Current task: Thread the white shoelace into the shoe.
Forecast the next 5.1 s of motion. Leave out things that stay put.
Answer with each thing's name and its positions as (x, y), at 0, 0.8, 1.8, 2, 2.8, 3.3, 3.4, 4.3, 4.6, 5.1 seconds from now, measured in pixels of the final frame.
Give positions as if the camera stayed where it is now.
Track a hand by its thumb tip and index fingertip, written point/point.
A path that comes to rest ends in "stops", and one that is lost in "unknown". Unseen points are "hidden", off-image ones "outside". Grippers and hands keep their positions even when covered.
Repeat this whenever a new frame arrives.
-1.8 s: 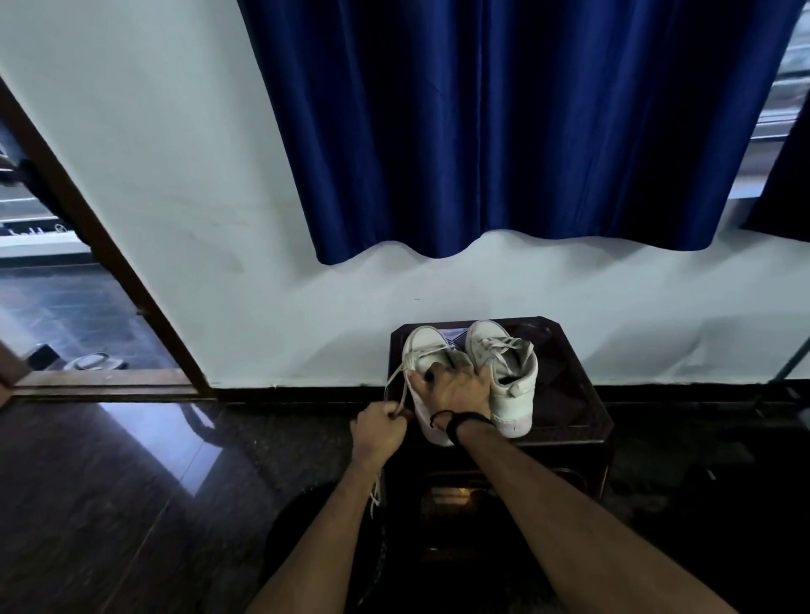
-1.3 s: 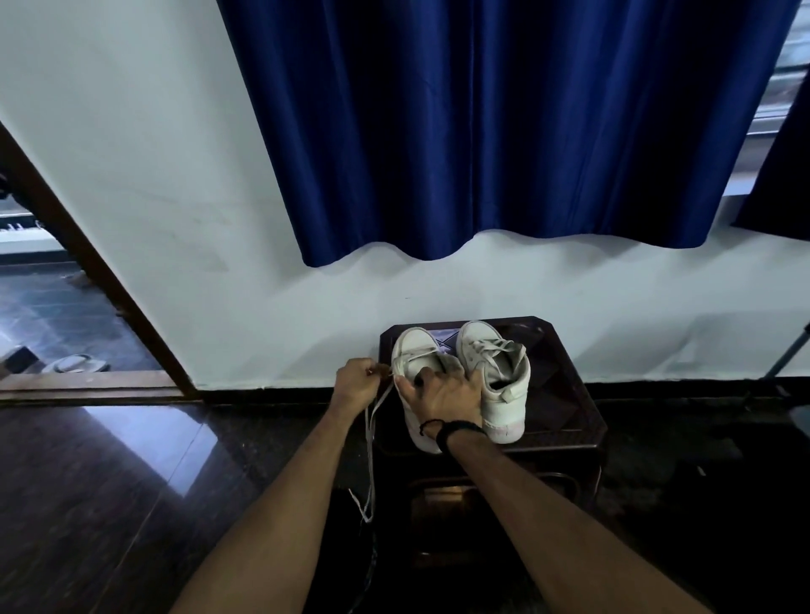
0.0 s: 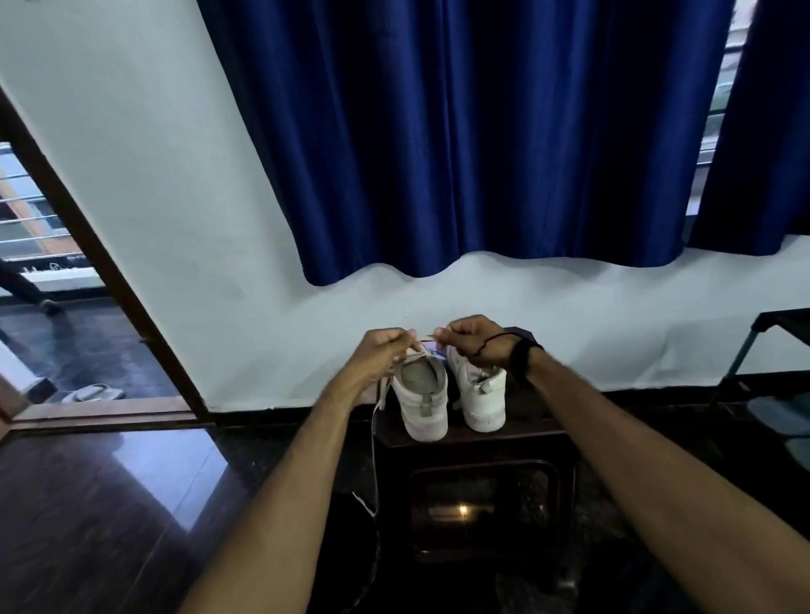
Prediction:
white shoelace: (402, 358) (404, 353) (427, 357) (429, 357) (434, 356) (441, 348) (445, 351) (435, 351) (446, 339) (448, 338)
left hand: (414, 331)/(420, 351) (408, 347)/(417, 354) (415, 365)/(418, 364) (419, 365)/(421, 365) (423, 363)/(424, 370) (410, 377)/(398, 351) (408, 379)/(395, 355) (404, 374)/(389, 356) stops
right hand: (437, 329)/(443, 350) (435, 346)/(430, 345) (456, 365)/(448, 360) (451, 365)/(446, 364) (445, 360)/(440, 359) (480, 306)/(476, 306) (477, 349)/(481, 339) (448, 351)/(446, 341) (461, 325)/(455, 331) (469, 330)/(464, 335)

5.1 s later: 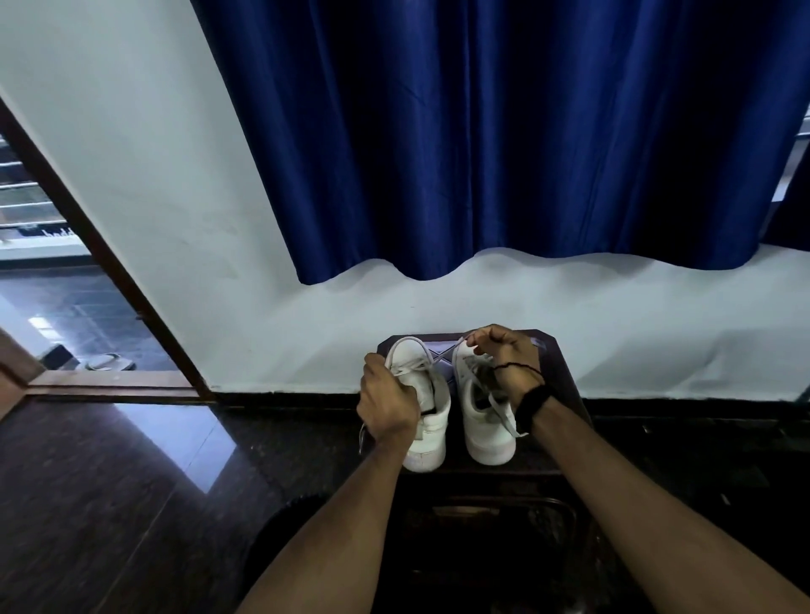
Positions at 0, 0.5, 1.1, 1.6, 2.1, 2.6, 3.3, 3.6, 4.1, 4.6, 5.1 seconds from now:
white shoelace: (449, 352) (444, 364) (415, 369) (380, 372) (365, 366) (400, 383) (405, 372) (426, 368) (436, 368) (441, 370) (467, 338)
left hand: (393, 386)/(385, 367) (401, 382)/(391, 369) (391, 384)/(389, 393) (370, 347)/(366, 384) (337, 336)/(349, 333) (423, 333)/(440, 361) (395, 365)/(407, 376) (401, 364)/(407, 362) (421, 373)/(419, 377) (429, 379)/(424, 386) (412, 389)/(414, 355)
right hand: (477, 343)/(470, 351) (465, 377)/(475, 352) (444, 381)/(441, 373) (449, 382)/(450, 372) (408, 366)/(409, 393) (413, 353)/(415, 362) (433, 372)/(437, 367) (434, 372)/(445, 387) (454, 381)/(451, 378) (445, 373)/(445, 377) (490, 321)/(485, 327)

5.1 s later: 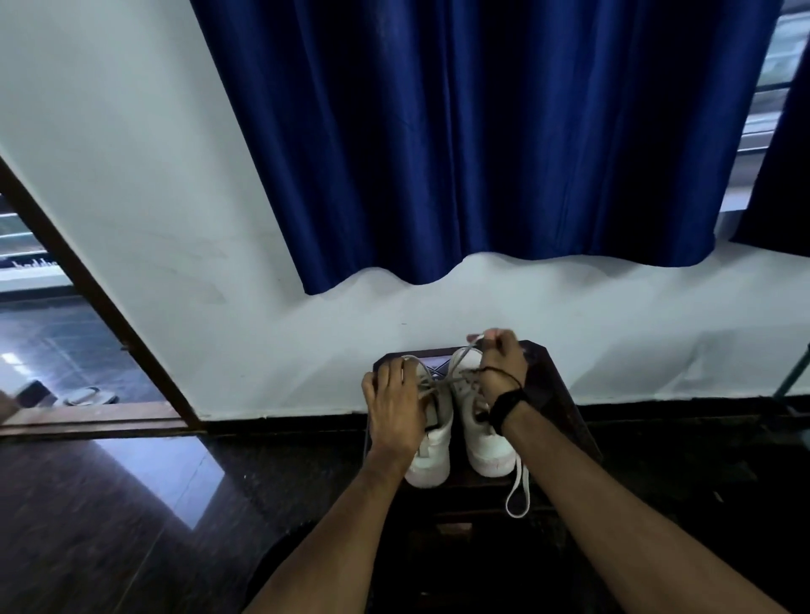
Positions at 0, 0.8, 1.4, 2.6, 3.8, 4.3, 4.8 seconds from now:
white shoelace: (464, 352) (491, 349) (506, 395) (453, 390) (437, 388) (415, 372) (418, 388)
left hand: (412, 405)/(413, 371) (409, 389)/(388, 388) (404, 401)/(393, 401) (402, 403)/(394, 402) (426, 377)/(416, 392) (412, 356)/(406, 368) (401, 390)/(402, 393)
right hand: (485, 335)/(481, 340) (501, 324)/(498, 337) (491, 371)/(490, 377) (457, 366)/(469, 361) (470, 371)/(488, 320) (425, 363)/(419, 371) (518, 284)/(504, 277)

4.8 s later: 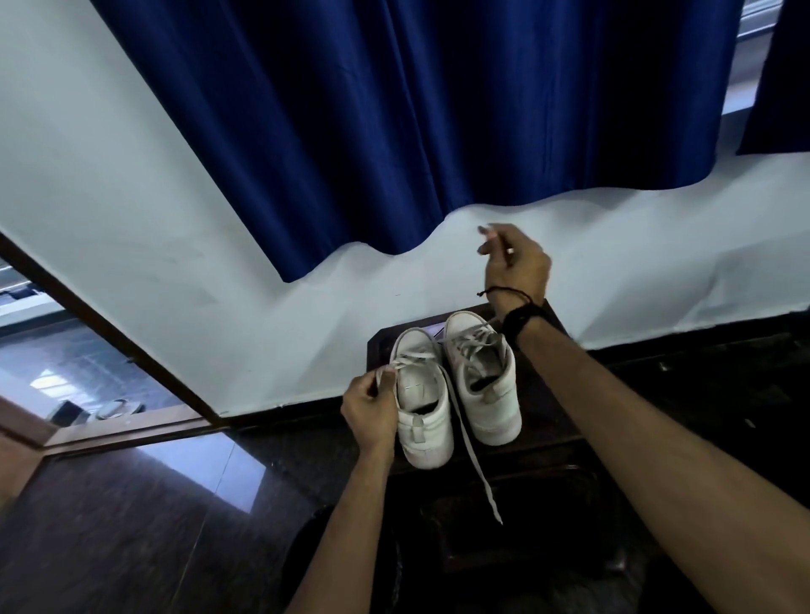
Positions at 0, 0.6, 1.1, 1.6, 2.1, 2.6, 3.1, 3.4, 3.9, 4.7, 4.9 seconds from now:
white shoelace: (408, 363) (395, 367) (395, 369) (394, 367) (383, 372) (392, 374) (370, 387) (397, 368) (397, 371) (460, 421) (468, 414)
left hand: (390, 368)/(392, 371) (378, 373)/(394, 379) (367, 378)/(390, 381) (379, 378)/(384, 370) (364, 373)/(374, 380) (386, 383)/(382, 387) (330, 410)/(329, 404) (385, 372)/(396, 374) (377, 380)/(386, 388) (383, 390)/(382, 400) (390, 389)/(387, 401)
right hand: (496, 236)/(480, 230) (404, 360)/(405, 355) (405, 365)/(405, 363) (398, 365)/(413, 360) (445, 377)/(431, 349) (446, 368)/(436, 342) (447, 372)/(438, 340) (447, 369)/(440, 338) (445, 373)/(445, 331) (432, 379)/(441, 377) (445, 367)/(447, 350)

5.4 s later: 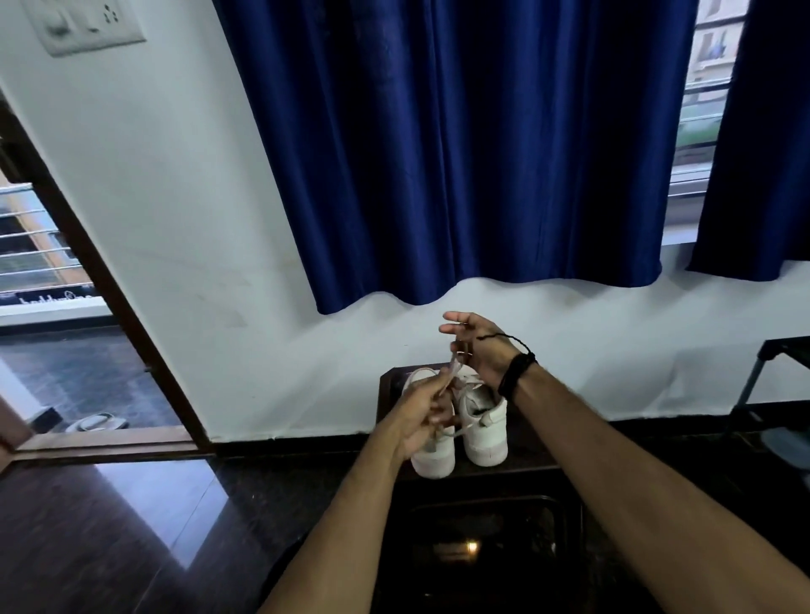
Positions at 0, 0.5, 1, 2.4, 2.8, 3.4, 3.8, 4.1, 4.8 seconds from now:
white shoelace: (456, 377) (440, 392) (421, 379) (395, 391) (394, 402) (397, 404) (387, 415) (389, 411) (391, 429)
left hand: (454, 368)/(466, 386) (430, 383)/(426, 395) (412, 372)/(405, 395) (386, 395)/(383, 390) (399, 403)/(395, 419) (396, 414)/(394, 422) (385, 427)/(388, 440) (384, 405)/(395, 418) (397, 413)/(399, 409)
right hand: (458, 334)/(445, 320) (435, 389)/(421, 361) (434, 372)/(436, 377) (416, 384)/(427, 386) (409, 393)/(427, 400) (424, 401)/(432, 411) (398, 414)/(425, 422) (403, 414)/(421, 425) (442, 401)/(442, 393)

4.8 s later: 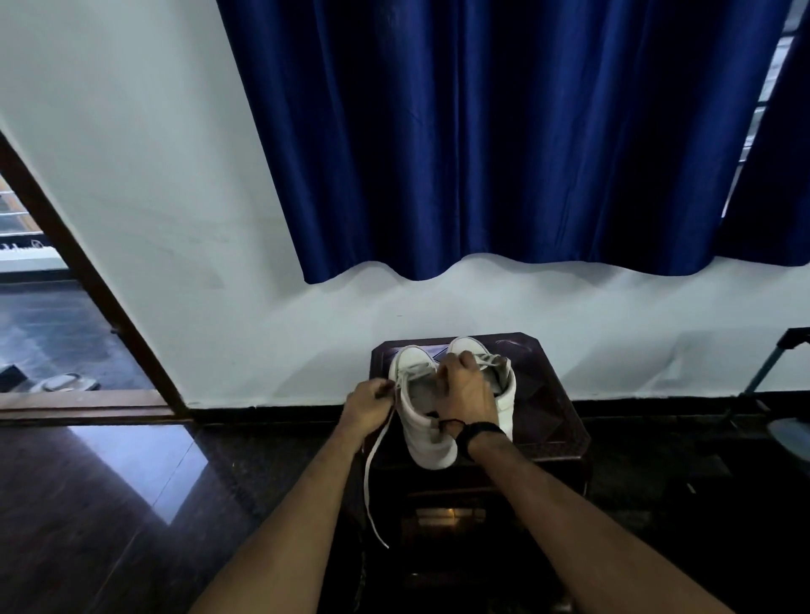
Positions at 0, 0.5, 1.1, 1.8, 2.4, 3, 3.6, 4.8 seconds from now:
white shoelace: (385, 411) (369, 364) (400, 383) (428, 368) (445, 373) stops
left hand: (392, 395)/(393, 389) (373, 338)/(380, 356) (347, 363)/(322, 364) (415, 362)/(412, 365) (436, 374)/(431, 386) (439, 369)/(438, 371) (437, 385)/(437, 381) (438, 376)/(437, 374)
right hand: (444, 385)/(444, 375) (410, 371)/(413, 375) (440, 364)/(442, 376) (440, 376)/(452, 373) (456, 378)/(452, 379) (447, 379)/(448, 379) (445, 376)/(447, 375) (455, 374)/(453, 372)

